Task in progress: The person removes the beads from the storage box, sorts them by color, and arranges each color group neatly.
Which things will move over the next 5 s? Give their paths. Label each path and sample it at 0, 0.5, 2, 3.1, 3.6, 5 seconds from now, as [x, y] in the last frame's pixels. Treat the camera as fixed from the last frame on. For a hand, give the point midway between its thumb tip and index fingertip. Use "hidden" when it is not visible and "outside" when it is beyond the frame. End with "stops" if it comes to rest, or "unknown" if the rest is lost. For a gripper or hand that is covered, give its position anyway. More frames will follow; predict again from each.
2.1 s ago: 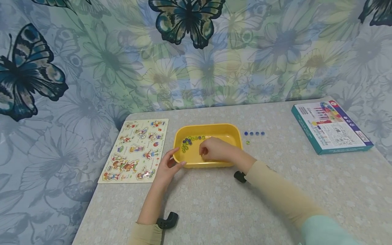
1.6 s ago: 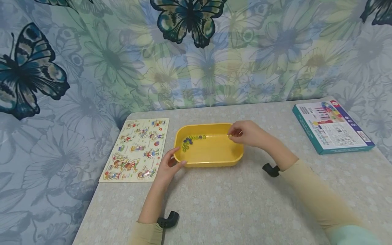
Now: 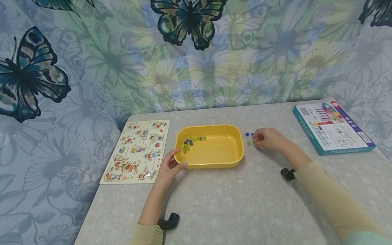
blue glass bead: hidden hidden hidden [244, 133] [270, 133] hidden
right hand: [249, 141] [231, 140] [200, 163] [239, 135] [265, 134] [250, 125]

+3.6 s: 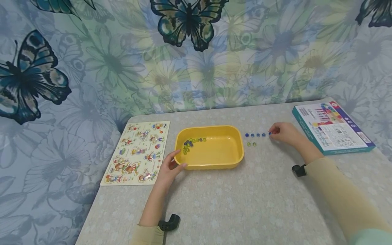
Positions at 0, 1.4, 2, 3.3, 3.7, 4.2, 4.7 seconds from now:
green glass bead: [205, 140] [205, 140] [205, 140] [204, 140] [203, 140] [206, 140] [224, 139]
right hand: [265, 135] [250, 125] [214, 135] [200, 141] [198, 143] [200, 142] [219, 141]

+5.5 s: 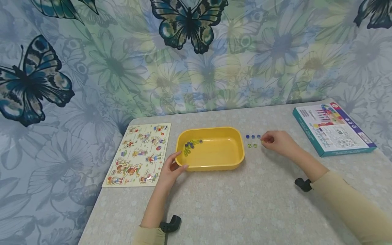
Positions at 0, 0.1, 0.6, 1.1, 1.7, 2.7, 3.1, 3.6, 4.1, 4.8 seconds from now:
green glass bead: hidden hidden hidden hidden hidden hidden hidden hidden [206, 161] [240, 144]
right hand: [256, 142] [257, 143] [255, 146] [256, 144] [238, 136] [206, 163] [200, 164] [200, 166] [202, 161] [235, 145]

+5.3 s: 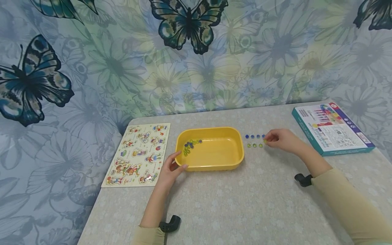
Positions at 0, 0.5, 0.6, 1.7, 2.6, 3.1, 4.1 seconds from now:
right hand: [260, 143] [262, 146] [262, 146] [245, 138] [206, 161] [197, 164] [191, 166]

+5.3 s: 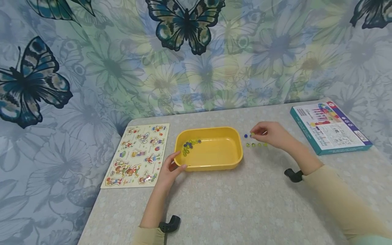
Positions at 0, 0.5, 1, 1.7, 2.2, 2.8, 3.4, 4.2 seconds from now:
green glass bead: [252, 134] [271, 139] [270, 143] stops
right hand: [246, 136] [266, 141] [265, 144] [258, 137] [227, 146] [209, 162] [192, 164] [187, 165]

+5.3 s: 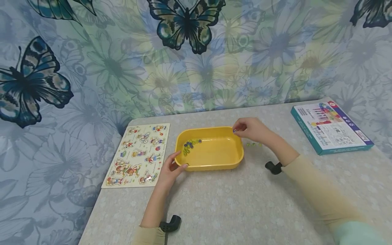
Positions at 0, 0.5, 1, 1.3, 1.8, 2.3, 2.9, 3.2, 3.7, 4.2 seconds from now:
blue glass bead: [234, 131] [273, 132] [275, 134] stops
right hand: [229, 133] [268, 132] [270, 136] [270, 135] [261, 127] [218, 140] [189, 163] [180, 164] [178, 161] [180, 158]

